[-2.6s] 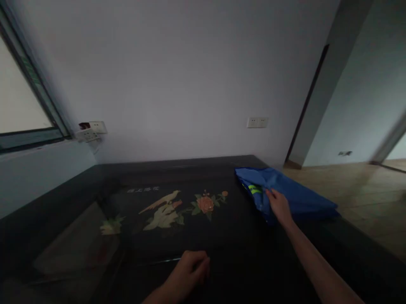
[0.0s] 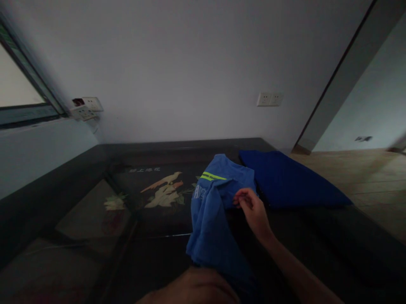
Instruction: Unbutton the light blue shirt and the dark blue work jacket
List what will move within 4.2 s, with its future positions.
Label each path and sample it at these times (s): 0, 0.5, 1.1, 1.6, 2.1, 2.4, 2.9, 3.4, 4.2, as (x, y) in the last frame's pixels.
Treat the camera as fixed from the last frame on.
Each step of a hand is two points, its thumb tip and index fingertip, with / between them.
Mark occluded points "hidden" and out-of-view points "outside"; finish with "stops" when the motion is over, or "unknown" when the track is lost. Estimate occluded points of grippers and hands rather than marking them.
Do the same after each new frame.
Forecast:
light blue shirt with reflective stripe: (216, 215) (217, 212) (215, 223) (210, 225) (208, 232) (209, 238) (208, 225) (197, 225) (190, 223)
left hand: (219, 298)/(235, 294) (204, 234)/(206, 226) (189, 224)/(193, 214) (126, 213)/(132, 217) unknown
right hand: (238, 198)/(234, 197) (209, 234)/(202, 213) (225, 210)/(220, 205) (291, 221)/(282, 209) (297, 226)/(290, 216) (242, 201)/(235, 195) (228, 205)/(230, 194) (229, 205)/(227, 196) (229, 208)/(226, 199)

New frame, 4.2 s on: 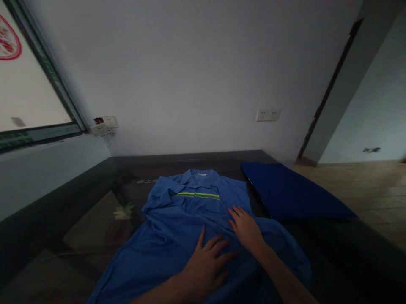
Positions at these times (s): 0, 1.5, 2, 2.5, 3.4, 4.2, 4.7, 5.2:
light blue shirt with reflective stripe: (193, 232) (182, 217) (187, 216) (195, 232) (192, 235) (190, 232) stops
right hand: (231, 219)/(228, 210) (209, 193)/(204, 190) (234, 211)/(229, 208) (243, 230)/(242, 227) (237, 217)/(234, 211) (233, 217)/(233, 217) (231, 215)/(231, 216) (229, 214)/(228, 217)

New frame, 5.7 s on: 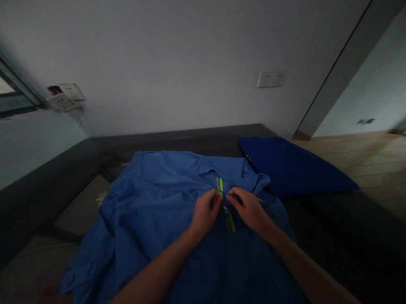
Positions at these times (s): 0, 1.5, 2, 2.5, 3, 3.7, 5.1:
light blue shirt with reflective stripe: (184, 220) (184, 222) (185, 224) (182, 231) stops
left hand: (222, 197)/(218, 206) (222, 199)/(223, 199) (190, 200)/(192, 196) (210, 215)/(212, 217) (205, 211)/(207, 208) (207, 218)/(210, 215) (207, 214)/(206, 219)
right hand: (227, 197)/(228, 201) (231, 193)/(229, 195) (232, 190)/(232, 193) (238, 187)/(233, 184) (214, 212)/(216, 209) (215, 212)/(213, 214) (213, 211)/(212, 215)

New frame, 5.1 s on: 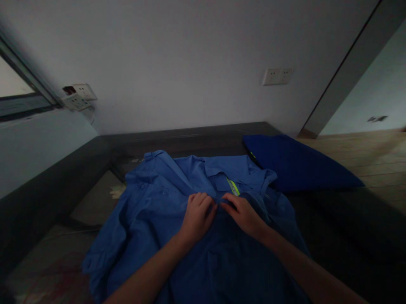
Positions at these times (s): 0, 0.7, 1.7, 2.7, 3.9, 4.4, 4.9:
left hand: (215, 206)/(214, 210) (217, 205)/(218, 204) (202, 194)/(204, 187) (209, 203)/(211, 205) (217, 208)/(218, 207) (217, 207)/(218, 210) (214, 207)/(215, 208)
right hand: (221, 203)/(220, 207) (223, 203)/(220, 202) (221, 201)/(224, 202) (238, 188)/(232, 181) (220, 205)/(220, 206) stops

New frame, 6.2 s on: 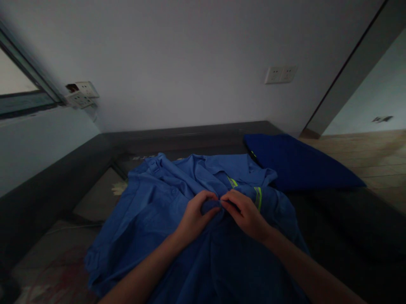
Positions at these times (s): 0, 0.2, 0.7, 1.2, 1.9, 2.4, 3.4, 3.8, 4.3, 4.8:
left hand: (217, 208)/(217, 201) (217, 207)/(218, 204) (214, 207)/(216, 205) (199, 192)/(205, 192) (202, 196)/(203, 191) (202, 193)/(203, 195) (213, 202)/(213, 195) (212, 203)/(215, 199) (215, 203)/(215, 203) (214, 203)/(213, 205)
right hand: (222, 203)/(220, 207) (222, 203)/(220, 207) (222, 201)/(221, 205) (225, 194)/(225, 197) (243, 180)/(244, 185) (236, 189)/(230, 184) (220, 203)/(221, 202) stops

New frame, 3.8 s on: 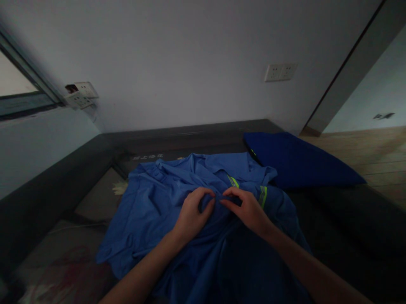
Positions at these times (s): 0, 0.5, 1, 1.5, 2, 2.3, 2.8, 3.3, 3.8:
left hand: (212, 201)/(215, 197) (215, 202)/(215, 202) (214, 202)/(213, 204) (213, 202)/(213, 205) (214, 202)/(214, 196) (217, 203)/(219, 200) (213, 204)/(219, 203) (210, 197)/(212, 190) (205, 197)/(205, 192)
right hand: (221, 201)/(220, 198) (220, 202)/(219, 200) (221, 200)/(220, 200) (219, 202)/(218, 202) (222, 199)/(221, 200) (223, 200)/(218, 201) (221, 202)/(218, 204) (226, 196)/(223, 197) (233, 187)/(238, 191)

